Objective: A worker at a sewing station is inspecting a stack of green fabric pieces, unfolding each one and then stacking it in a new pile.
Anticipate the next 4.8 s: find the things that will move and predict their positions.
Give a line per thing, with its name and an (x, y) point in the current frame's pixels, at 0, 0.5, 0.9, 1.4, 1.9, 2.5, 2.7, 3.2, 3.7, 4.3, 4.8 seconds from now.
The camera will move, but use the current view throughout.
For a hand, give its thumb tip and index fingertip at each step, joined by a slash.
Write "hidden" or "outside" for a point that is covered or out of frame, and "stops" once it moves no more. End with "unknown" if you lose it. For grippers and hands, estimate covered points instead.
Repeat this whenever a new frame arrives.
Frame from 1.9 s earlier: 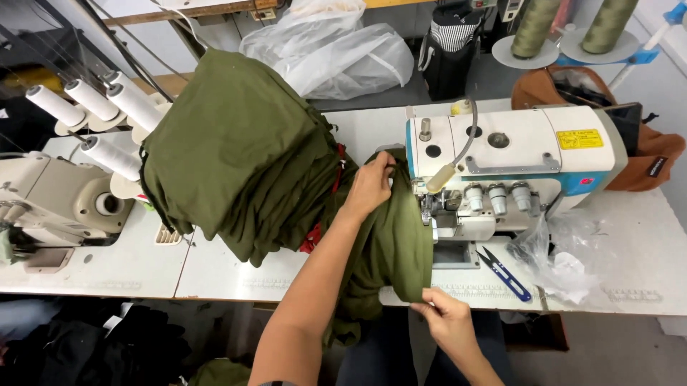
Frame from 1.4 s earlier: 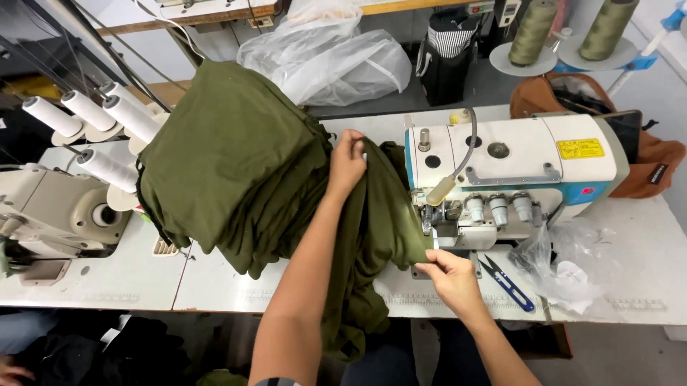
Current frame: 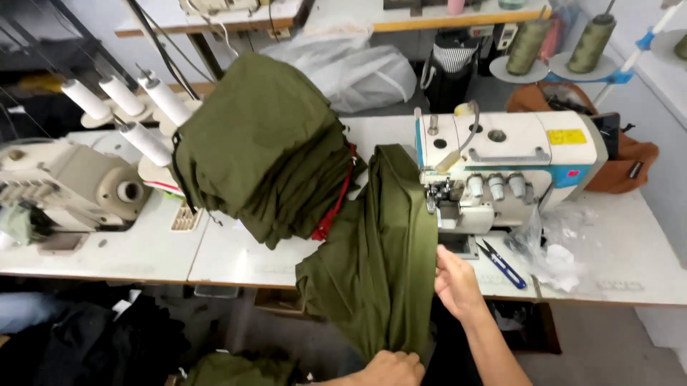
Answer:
olive green fabric garment: (381, 263) (377, 250) (373, 238) (371, 231) (369, 218) (374, 210) (373, 209) (373, 224) (371, 226) (368, 226) (364, 228)
left hand: (422, 379)/(410, 380) (405, 358)/(403, 359) (401, 326)/(407, 325) (406, 281)/(415, 283) (426, 244)/(426, 234) (430, 214)/(428, 217) (429, 218)/(424, 219) (432, 224)/(437, 221) (436, 221)/(438, 215) (427, 212)/(435, 207) (424, 213)/(436, 207)
right hand: (436, 250)/(423, 249) (428, 244)/(418, 238) (428, 238)/(422, 230) (428, 239)/(422, 234) (433, 240)/(421, 234) (439, 231)/(432, 219) (436, 232)/(430, 220) (430, 261)/(421, 253) (430, 268)/(422, 264) (428, 272)/(422, 273) (428, 270)/(422, 273)

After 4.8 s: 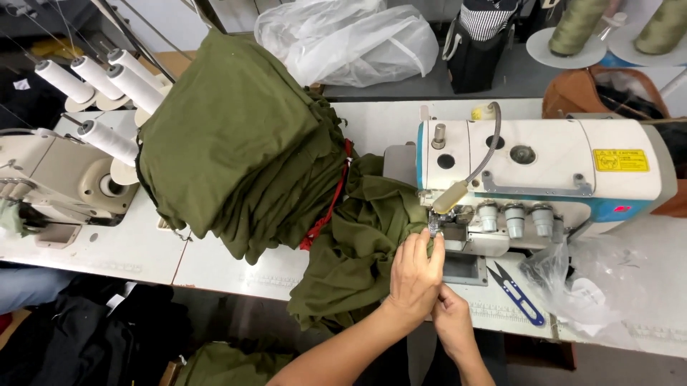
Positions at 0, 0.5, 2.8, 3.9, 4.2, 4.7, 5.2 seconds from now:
olive green fabric garment: (354, 247) (360, 249) (394, 235) (396, 285) (396, 289) (395, 311) (384, 333)
left hand: (423, 241)/(438, 236) (332, 260)/(340, 251) (368, 272)/(354, 252) (377, 193)/(399, 185) (384, 198)/(382, 205) (326, 267)/(325, 264) (350, 294)/(351, 274)
right hand: (427, 294)/(420, 297) (390, 325)/(388, 307) unknown

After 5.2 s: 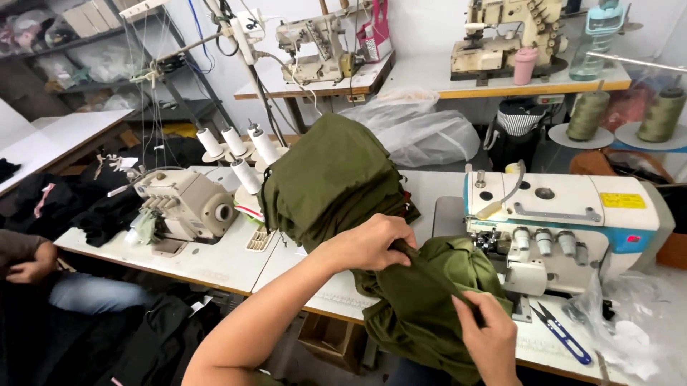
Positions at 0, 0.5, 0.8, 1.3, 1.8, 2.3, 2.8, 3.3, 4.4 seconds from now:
olive green fabric garment: (432, 306) (431, 294) (422, 277) (372, 200) (362, 208) (346, 227) (339, 249) (331, 245) (343, 248)
left hand: (409, 266)/(410, 252) (406, 229)/(402, 229) (376, 177)/(378, 180) (323, 30)/(317, 48) (275, 59)/(274, 65) (242, 99)/(248, 99) (230, 122)/(236, 125) (222, 136)/(229, 135) (252, 149)/(253, 151)
right hand: (453, 303)/(457, 301) (452, 314)/(463, 314) (455, 339)/(471, 319) (393, 294)/(388, 297) (433, 299)/(428, 286) (444, 259)/(455, 242) (426, 259)/(425, 260) (407, 251)/(408, 242) (418, 291)/(419, 288)

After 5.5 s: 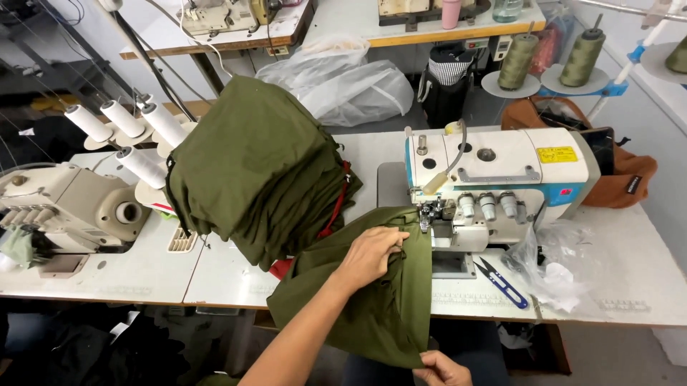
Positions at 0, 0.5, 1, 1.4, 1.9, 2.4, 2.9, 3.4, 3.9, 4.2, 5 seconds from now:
olive green fabric garment: (370, 295) (379, 280) (386, 251) (378, 238) (340, 215) (367, 264) (360, 262) (375, 271) (375, 263) (374, 255) (370, 238)
left hand: (387, 246)/(406, 238) (386, 224)/(390, 229) (389, 190)/(396, 189) (385, 167)/(389, 166) (309, 121)/(310, 126) (352, 234)/(356, 238) (365, 215)/(364, 216) outside (416, 367)/(409, 371) (403, 342)/(408, 347) (413, 275)/(420, 278)
right hand: (412, 368)/(413, 367) (415, 347)/(414, 347) (423, 296)/(418, 293) (425, 256)/(420, 253) (419, 235)/(419, 226) (415, 286)/(412, 277) (419, 279)/(414, 270) (432, 277)/(438, 267) (426, 267)/(429, 259) (425, 261)/(424, 254) (428, 261)/(424, 254)

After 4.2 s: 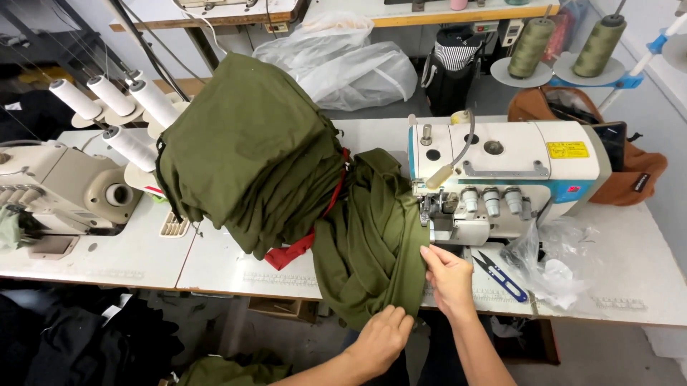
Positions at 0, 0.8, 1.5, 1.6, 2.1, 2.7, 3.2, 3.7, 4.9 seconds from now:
olive green fabric garment: (371, 241) (368, 224) (364, 224) (364, 222) (365, 223) (367, 228) (363, 225) (363, 224) (352, 235)
blue-handled thread snips: (500, 277) (500, 277) (500, 277) (500, 277) (500, 277) (500, 277) (500, 277) (500, 277) (437, 247)
left hand: (397, 328)/(402, 333) (410, 263)/(418, 266) (421, 232)/(419, 228) (419, 228)/(416, 224) (421, 234)/(419, 228) (428, 242)/(427, 244) (418, 231)/(424, 236) (415, 231)/(424, 233) (395, 229)/(399, 230)
right hand: (423, 249)/(422, 242) (426, 249)/(422, 242) (431, 252)/(427, 238) (432, 248)/(427, 235) (427, 240)/(426, 227) (438, 254)/(435, 237) (433, 260)/(429, 246) (470, 282)/(465, 269) (436, 261)/(443, 239)

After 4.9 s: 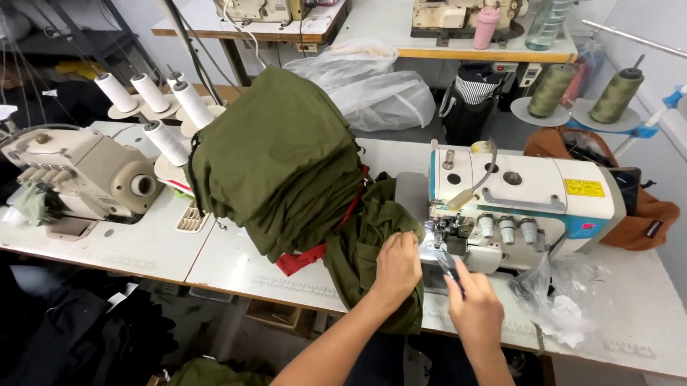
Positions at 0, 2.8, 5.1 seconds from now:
olive green fabric garment: (367, 247) outside hidden
left hand: (410, 245)/(414, 246) outside (317, 136)/(305, 118)
right hand: (448, 281)/(457, 261) (344, 264)/(344, 258) unknown

